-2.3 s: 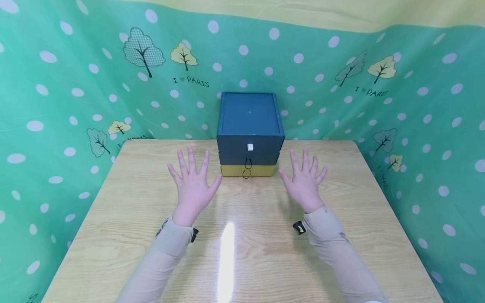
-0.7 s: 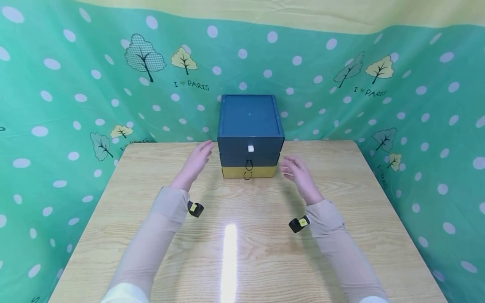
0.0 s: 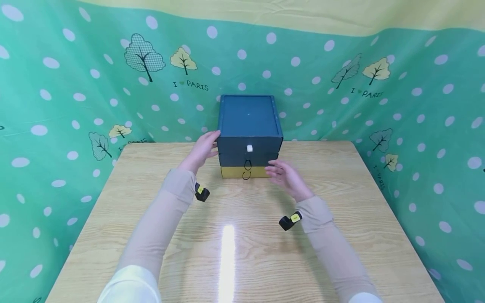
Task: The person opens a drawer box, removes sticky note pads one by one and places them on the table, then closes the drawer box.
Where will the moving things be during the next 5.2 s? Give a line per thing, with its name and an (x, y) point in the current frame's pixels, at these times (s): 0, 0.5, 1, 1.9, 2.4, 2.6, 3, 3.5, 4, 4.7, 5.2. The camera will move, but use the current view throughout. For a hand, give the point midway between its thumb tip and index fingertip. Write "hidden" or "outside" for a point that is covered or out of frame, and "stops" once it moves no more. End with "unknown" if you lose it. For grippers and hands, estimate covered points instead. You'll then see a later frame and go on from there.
right hand: (270, 162) (258, 158) (249, 154) (243, 148) (243, 147) (243, 148) (243, 148) (244, 150) (244, 153) (244, 156) (244, 161)

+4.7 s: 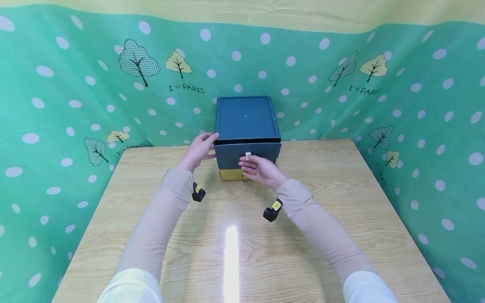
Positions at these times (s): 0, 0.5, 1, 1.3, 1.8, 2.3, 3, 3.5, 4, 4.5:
dark blue drawer with white pull tab: (248, 151) (248, 154) (249, 156) (249, 156) (249, 157) (249, 158) (249, 159) (249, 161) stops
right hand: (241, 158) (241, 163) (241, 167) (242, 169) (243, 172) (242, 175) (242, 179) (243, 185) (241, 188) (242, 191)

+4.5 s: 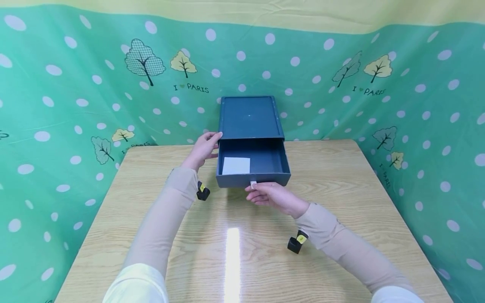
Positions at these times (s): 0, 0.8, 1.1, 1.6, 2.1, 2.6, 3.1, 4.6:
dark blue drawer with white pull tab: (253, 164) (252, 166) (252, 167) (253, 169) (253, 170) (255, 173) stops
right hand: (246, 190) (245, 196) (246, 198) (246, 202) (246, 205) (249, 211) (249, 213) (247, 198)

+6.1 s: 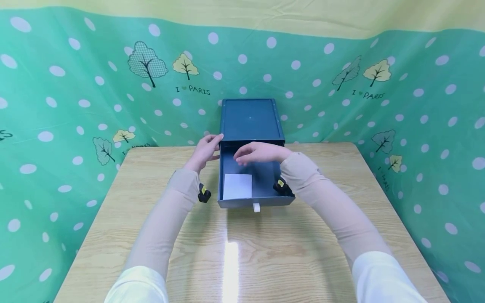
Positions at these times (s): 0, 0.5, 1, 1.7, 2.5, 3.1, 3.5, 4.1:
right hand: (232, 160) (234, 175) (241, 183) (240, 184) (243, 185) (243, 177) (242, 174) (242, 169)

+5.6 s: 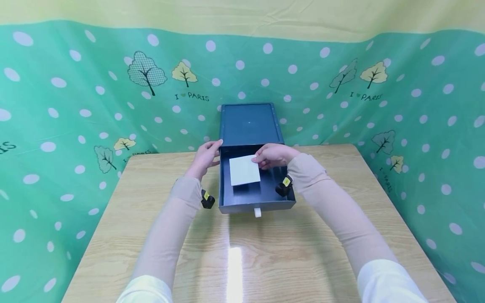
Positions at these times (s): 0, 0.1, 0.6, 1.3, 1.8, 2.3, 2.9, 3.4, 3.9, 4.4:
pale square sticky note pad: (245, 170) (246, 169) (246, 168) (248, 166) (249, 164) (257, 158) (273, 156) (289, 159) (302, 157) (313, 161)
right hand: (249, 162) (251, 161) (252, 161) (254, 159) (255, 156) (264, 150) (280, 150) (295, 152) (307, 152) (320, 157)

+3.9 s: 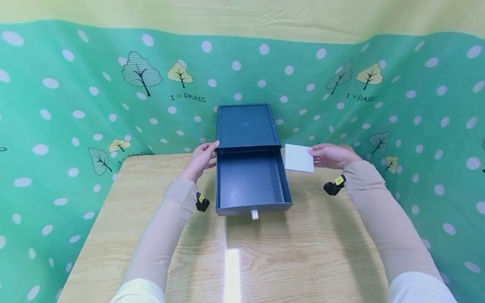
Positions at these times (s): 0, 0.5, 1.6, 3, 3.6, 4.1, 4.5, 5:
pale square sticky note pad: (299, 158) (310, 163) (319, 187) (313, 186) stops
right hand: (304, 153) (317, 158) (324, 184) (320, 181) (321, 182) (324, 178) (323, 177) (315, 169)

